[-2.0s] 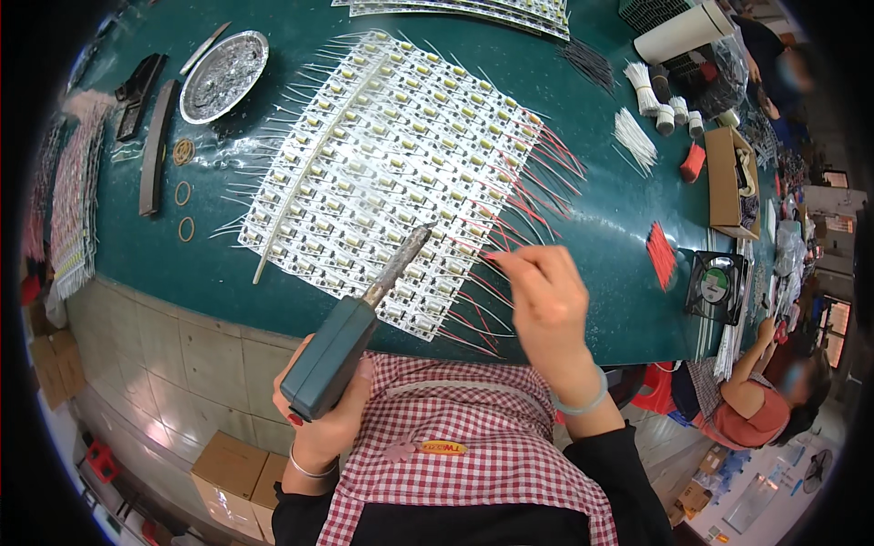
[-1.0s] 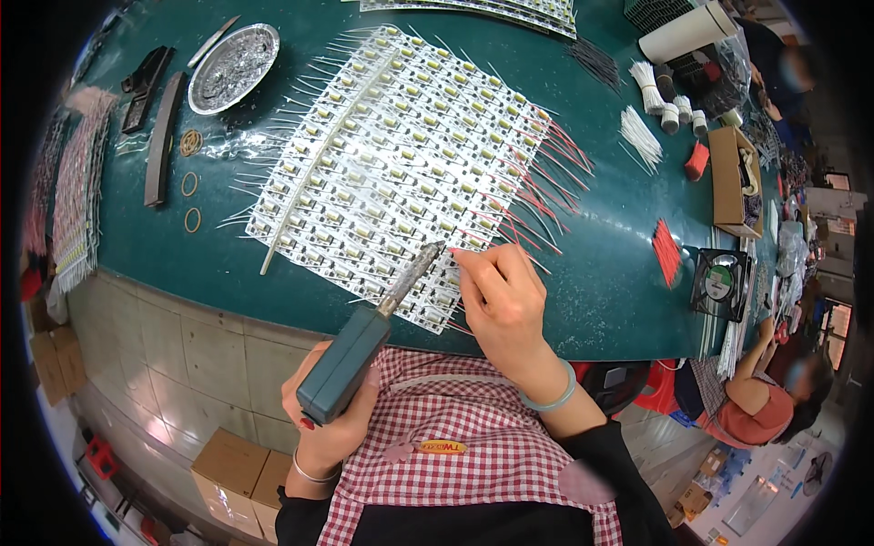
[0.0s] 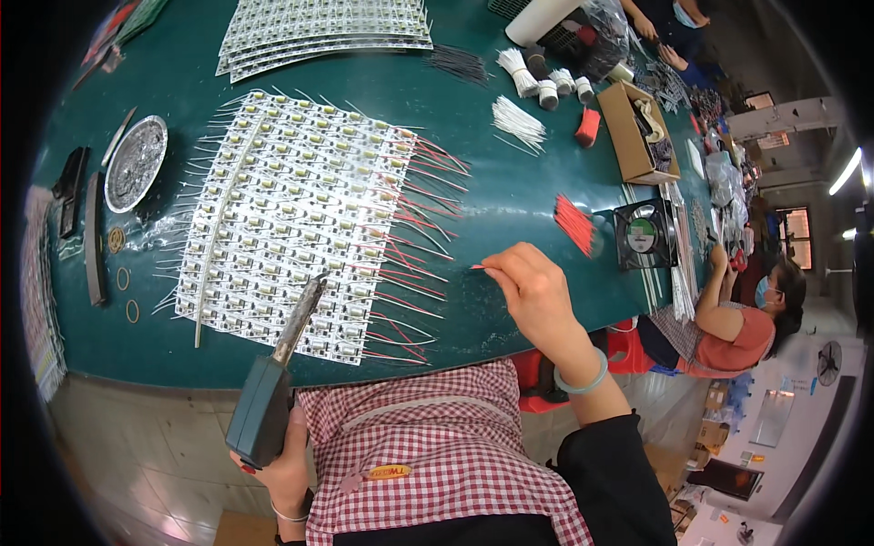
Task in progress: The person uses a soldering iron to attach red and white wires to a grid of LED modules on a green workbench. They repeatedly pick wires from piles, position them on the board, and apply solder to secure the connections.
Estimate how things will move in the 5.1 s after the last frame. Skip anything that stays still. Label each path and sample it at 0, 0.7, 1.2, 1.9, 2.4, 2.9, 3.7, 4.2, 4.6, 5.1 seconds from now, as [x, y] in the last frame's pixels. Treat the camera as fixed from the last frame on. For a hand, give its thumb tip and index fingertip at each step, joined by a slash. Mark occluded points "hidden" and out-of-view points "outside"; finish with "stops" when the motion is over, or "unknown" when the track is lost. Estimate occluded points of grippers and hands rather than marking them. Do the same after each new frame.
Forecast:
dark green soldering gun: [269, 386] [265, 394] [276, 394] [285, 388] [292, 383] [294, 384] [288, 388] [279, 400] [278, 401] [286, 405]
small bunch of red wires: [478, 268] [408, 282] [351, 293] [349, 292] [347, 290] [346, 291] [358, 292] [361, 324] [350, 344] [344, 311]
left hand: [286, 411]/[262, 397] [293, 418]/[264, 406] [302, 419]/[281, 403] [307, 413]/[287, 397] [314, 413]/[298, 401] [313, 411]/[301, 402] [310, 416]/[291, 400] [305, 424]/[284, 407] [303, 425]/[282, 409] [309, 428]/[289, 413]
right hand: [494, 270]/[492, 264] [493, 287]/[496, 284] [381, 304]/[361, 288] [374, 306]/[358, 283] [375, 309]/[357, 287] [373, 309]/[354, 286] [384, 307]/[365, 290] [397, 335]/[376, 318] [389, 360]/[363, 338] [367, 320]/[352, 308]

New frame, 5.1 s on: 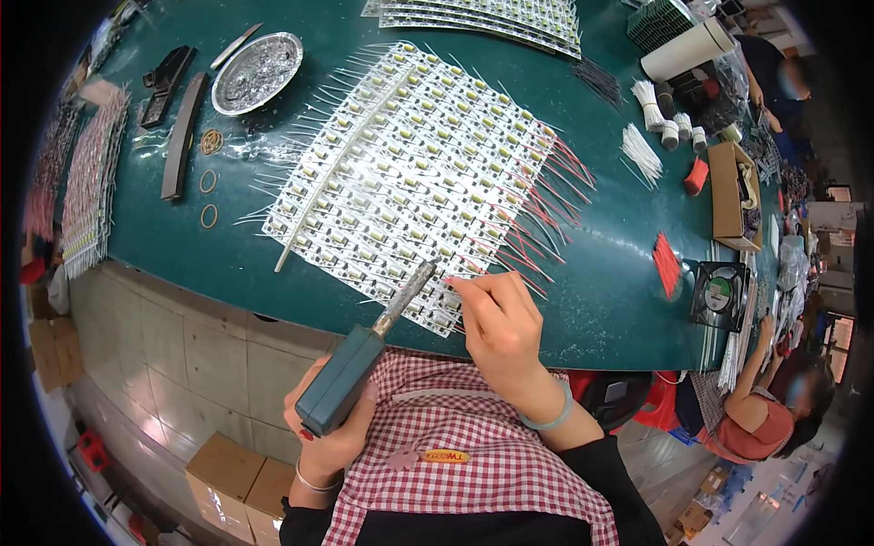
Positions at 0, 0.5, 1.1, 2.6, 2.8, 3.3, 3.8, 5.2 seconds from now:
dark green soldering gun: [354, 358] [361, 357] [367, 358] [106, 336] [168, 173] [304, 338] [329, 369] [352, 376]
small bunch of red wires: [448, 281] [445, 277] [446, 277] [444, 280] [448, 280] [481, 305] [439, 296] [437, 294]
left hand: [370, 388]/[354, 366] [371, 388]/[361, 374] [375, 386]/[367, 375] [171, 323]/[132, 299] [194, 205]/[183, 193] [334, 388]/[307, 330] [352, 403]/[331, 372] [365, 404]/[355, 389]
right hand: [468, 297]/[460, 280] [464, 296]/[457, 277] [465, 296]/[457, 277] [467, 300]/[457, 278] [464, 302]/[454, 280] [501, 324]/[494, 308] [459, 318]/[449, 300] [456, 314]/[446, 297]

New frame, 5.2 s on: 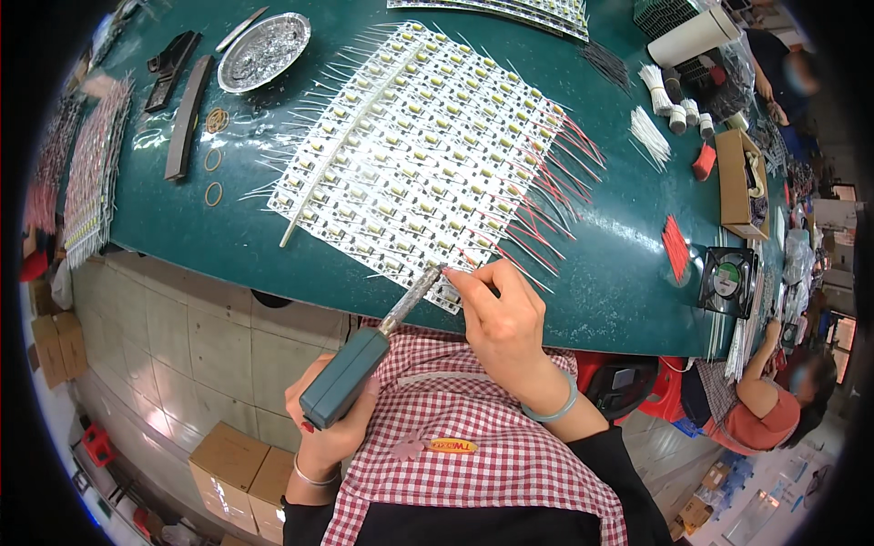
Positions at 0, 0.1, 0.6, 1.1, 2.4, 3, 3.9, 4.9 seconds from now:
dark green soldering gun: [358, 355] [360, 355] [347, 365] [343, 362] [353, 373] [321, 375] [308, 334] [299, 282]
small bunch of red wires: [447, 270] [445, 271] [446, 271] [452, 275] [435, 288] [437, 290] [664, 213] hidden
left hand: [371, 384]/[361, 368] [372, 383]/[363, 368] [366, 390]/[354, 373] [364, 388]/[348, 367] [366, 396]/[352, 380] [343, 399]/[324, 375] [337, 358]/[310, 334] [343, 345]/[346, 319]
right hand: [465, 291]/[455, 273] [467, 289]/[455, 272] [464, 292]/[456, 275] [476, 294]/[466, 281] [456, 303]/[446, 291] [453, 305]/[446, 293] [671, 228]/[672, 223] [605, 205]/[616, 172]

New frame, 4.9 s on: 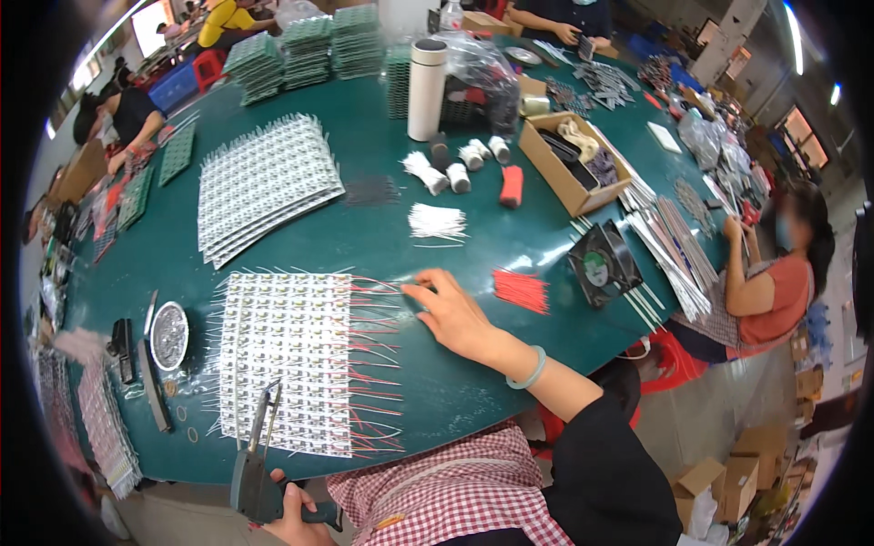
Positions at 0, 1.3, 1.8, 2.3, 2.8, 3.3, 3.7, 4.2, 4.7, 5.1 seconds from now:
dark green soldering gun: [254, 471] [230, 460] [213, 468] [215, 477] [218, 483] [217, 500] [165, 509] hidden [262, 360] [291, 339]
small bunch of white wires: hidden hidden [429, 217] [432, 215] [436, 213] [404, 232] [376, 249] [339, 272] [336, 277] [335, 278]
left hand: [301, 498]/[289, 483] [260, 474]/[232, 461] [248, 480]/[218, 465] [248, 488]/[216, 474] [252, 494]/[221, 479] [248, 507]/[220, 497] [191, 517]/[168, 505] [135, 506]/[116, 486] [281, 387]/[258, 371] [301, 361]/[292, 353]
right hand: [424, 311]/[409, 285] [437, 214]/[431, 210] [435, 220]/[433, 216] [440, 216]/[436, 218] [450, 215]/[444, 216] [427, 240]/[420, 240] [427, 256]/[419, 254] [366, 272]/[350, 266] [355, 294]/[340, 277] [355, 294]/[339, 278]

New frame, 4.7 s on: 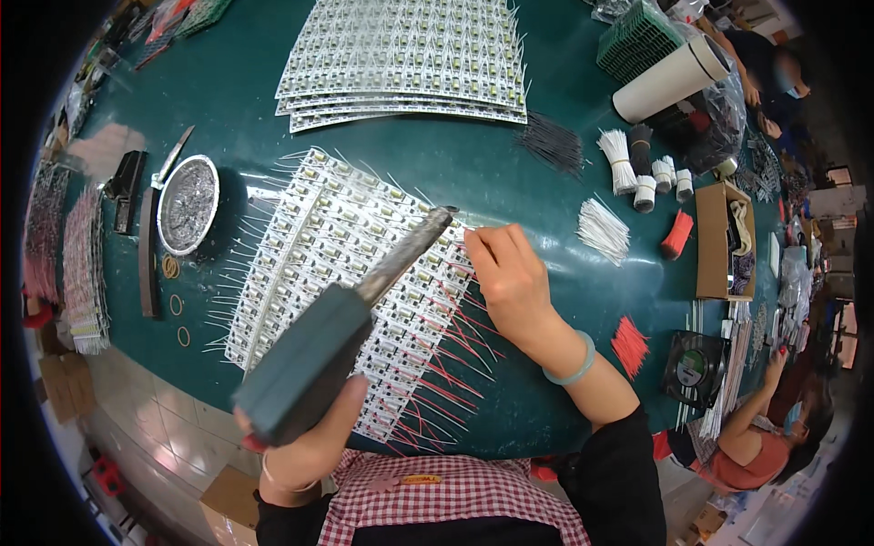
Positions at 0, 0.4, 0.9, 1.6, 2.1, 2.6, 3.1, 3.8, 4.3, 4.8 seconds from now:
dark green soldering gun: [332, 330] [381, 302] [390, 296] [351, 302] [310, 304] [359, 323] [379, 322] [363, 328] [346, 333] [351, 343]
small bunch of white wires: [467, 229] [464, 230] [464, 231] [464, 231] [504, 259] [452, 253] [457, 251] [455, 250] [483, 282] [448, 267]
left hand: [352, 384]/[320, 345] [386, 343]/[377, 326] [391, 335]/[380, 332] [373, 353]/[349, 315] [349, 356]/[322, 306] [380, 367]/[354, 335] [388, 360]/[373, 340] [380, 361]/[365, 342] [368, 366]/[345, 341] [366, 378]/[348, 352]
right hand: [480, 263]/[474, 234] [480, 264]/[473, 235] [481, 267]/[469, 236] [477, 262]/[472, 235] [524, 284]/[515, 258] [471, 273]/[461, 257] [475, 278]/[465, 254] [473, 279]/[464, 256] [512, 306]/[498, 280] [467, 292]/[458, 271]

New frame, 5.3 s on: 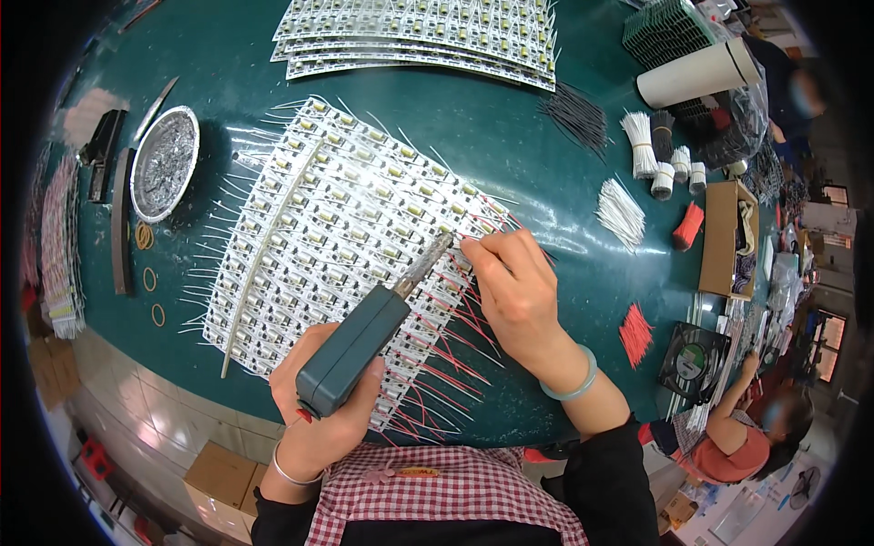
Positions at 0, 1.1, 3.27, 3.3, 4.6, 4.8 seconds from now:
dark green soldering gun: [370, 322] [345, 334] [347, 344] [347, 345] [345, 360] [348, 357]
small bunch of white wires: [462, 240] [479, 252] [450, 258] [450, 258] [441, 277] [440, 278]
left hand: [374, 362]/[359, 342] [362, 374]/[345, 346] [357, 382]/[348, 362] [357, 383]/[347, 363] [348, 395]/[338, 378] [351, 395]/[342, 381]
right hand: [480, 270]/[473, 244] [501, 279]/[492, 255] [460, 278]/[457, 265] [461, 278]/[457, 265] [452, 295]/[451, 287] [456, 298]/[451, 284]

